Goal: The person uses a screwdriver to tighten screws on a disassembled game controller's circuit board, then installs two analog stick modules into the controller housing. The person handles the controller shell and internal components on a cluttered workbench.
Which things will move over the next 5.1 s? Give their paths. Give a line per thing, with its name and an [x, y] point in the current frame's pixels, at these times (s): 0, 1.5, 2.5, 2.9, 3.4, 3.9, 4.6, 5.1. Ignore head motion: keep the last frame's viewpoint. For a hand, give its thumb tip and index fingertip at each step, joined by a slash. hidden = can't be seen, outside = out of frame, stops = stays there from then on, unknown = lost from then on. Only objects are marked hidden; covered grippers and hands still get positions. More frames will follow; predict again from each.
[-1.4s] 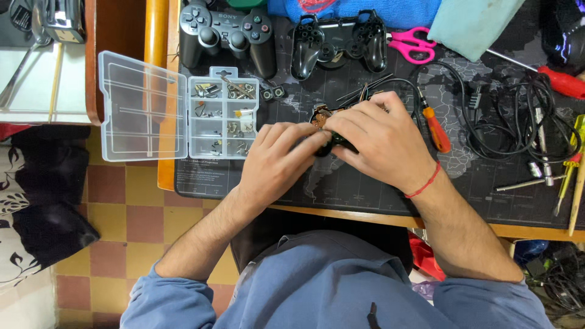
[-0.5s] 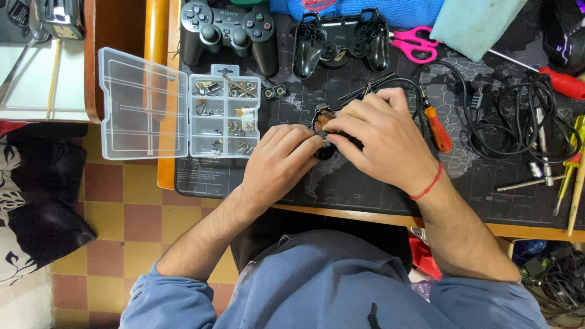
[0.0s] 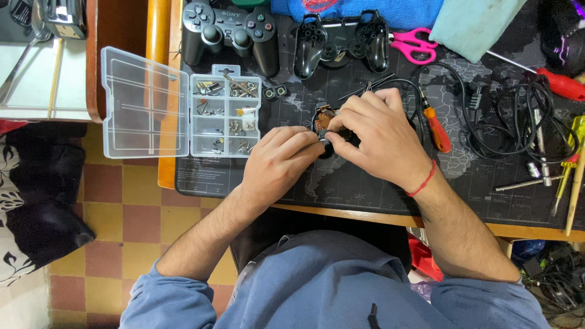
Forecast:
left hand: [318, 149]/[322, 146] [319, 149]/[313, 132] [319, 150]/[313, 135] [319, 147]/[316, 132] [318, 150]/[321, 132] [312, 151]/[323, 130] [319, 148]/[316, 149] [321, 147]/[318, 133]
right hand: [326, 134]/[336, 134] [327, 128]/[335, 125] [329, 129]/[334, 128] [326, 130]/[336, 133] [326, 131]/[330, 132] [337, 139]/[336, 132] [334, 134]/[324, 129] [335, 135]/[325, 133]

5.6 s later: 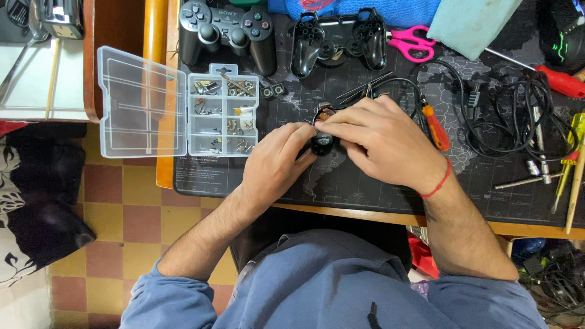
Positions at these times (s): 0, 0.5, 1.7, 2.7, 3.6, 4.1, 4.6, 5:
left hand: [314, 148]/[312, 130] [315, 145]/[318, 132] [316, 143]/[316, 136] [318, 144]/[320, 137] [316, 142]/[320, 134] [322, 149]/[329, 130] [322, 149]/[325, 133] [317, 143]/[324, 132]
right hand: [344, 139]/[317, 126] [336, 144]/[328, 128] [350, 160]/[331, 145] [342, 142]/[332, 132] [341, 144]/[334, 134] [336, 149]/[338, 129] stops

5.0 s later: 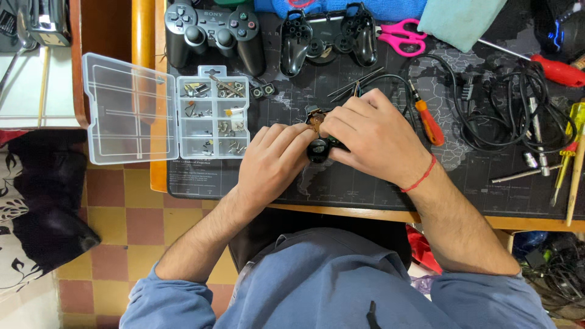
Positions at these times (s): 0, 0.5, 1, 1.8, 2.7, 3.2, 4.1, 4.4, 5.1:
open controller with exposed circuit board: [336, 127] [347, 122] [354, 121] [352, 121] [348, 124] [345, 125] [340, 132] stops
left hand: [308, 143]/[314, 131] [313, 153]/[320, 130] [330, 139]/[340, 132] [328, 141]/[335, 132] [335, 164]/[326, 123] [325, 149]/[321, 91] [322, 158]/[318, 100] [328, 163]/[309, 95] [317, 148]/[310, 100]
right hand: [329, 144]/[329, 131] [372, 162]/[366, 113] [377, 131]/[368, 121] [377, 125]/[371, 127] [373, 157]/[378, 113] [374, 168]/[375, 98] [372, 176]/[368, 90] [374, 172]/[367, 96] [372, 156]/[368, 104]

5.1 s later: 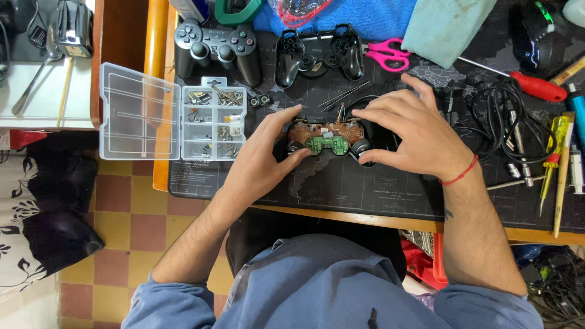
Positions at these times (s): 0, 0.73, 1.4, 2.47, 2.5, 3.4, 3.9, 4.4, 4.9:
empty black controller shell: [319, 50] [319, 50] [319, 50] [319, 50] [319, 50] [319, 52] [322, 57] [314, 59] [350, 68]
small analog stick module: [265, 100] [265, 100] [271, 89] hidden hidden [286, 111] stops
left hand: [306, 152]/[300, 108] [262, 102]/[262, 96] [272, 96]/[274, 80] [287, 103]/[283, 90] [287, 97]/[282, 86] [304, 64]/[290, 30] [294, 92]/[289, 33] [284, 73]/[297, 13] [308, 77]/[300, 4]
right hand: [359, 161]/[354, 113] [357, 148]/[353, 114] [324, 92]/[328, 85] [352, 78]/[357, 79] [356, 75]/[360, 78] [364, 76]/[358, 64] [414, 43]/[396, 38] [383, 62]/[376, 53] [398, 77]/[404, 70]

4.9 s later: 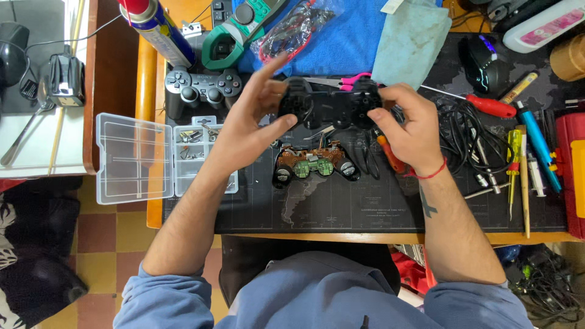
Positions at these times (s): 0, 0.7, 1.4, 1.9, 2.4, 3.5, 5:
empty black controller shell: [329, 102] [333, 109] [318, 99] [334, 91] [336, 97] [332, 114] [337, 100]
left hand: [293, 116]/[282, 58] [292, 118]/[290, 84] [277, 108]/[278, 72] [244, 96]/[250, 75] [230, 186]/[236, 179] [268, 145]/[278, 132] [317, 116]/[320, 102]
right hand: [372, 109]/[376, 103] [359, 117]/[364, 118] [354, 109]/[366, 115] [370, 99]/[377, 112] [365, 100]/[372, 108] [364, 104]/[372, 115] [332, 120]/[334, 105]

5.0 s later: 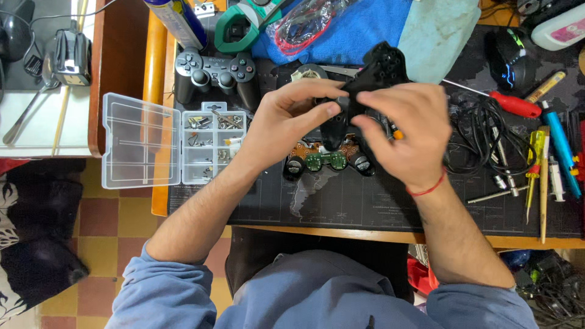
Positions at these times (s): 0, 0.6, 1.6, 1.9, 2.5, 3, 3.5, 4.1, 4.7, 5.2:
empty black controller shell: [359, 91] [366, 99] [367, 100] [366, 101] [362, 114] [352, 121] [346, 119] [346, 124] stops
small dark gray controller button: hidden [359, 105] [364, 110] [373, 107] [374, 110] [354, 97] [336, 96] [332, 104] hidden hidden
left hand: [339, 108]/[343, 93] [349, 129]/[351, 92] [347, 135]/[344, 95] [346, 133]/[343, 92] [340, 130]/[336, 92] [335, 126]/[333, 91] [329, 125]/[332, 96] [331, 126]/[333, 100] [331, 125]/[337, 102] [333, 128]/[330, 103]
right hand: [355, 113]/[358, 97] [359, 110]/[364, 96] [358, 115]/[366, 99] [368, 108]/[374, 99] [367, 107]/[382, 98] [358, 95]/[358, 90] [348, 91]/[339, 92] [342, 99]/[330, 98] [341, 103]/[333, 101] [341, 106]/[343, 103]

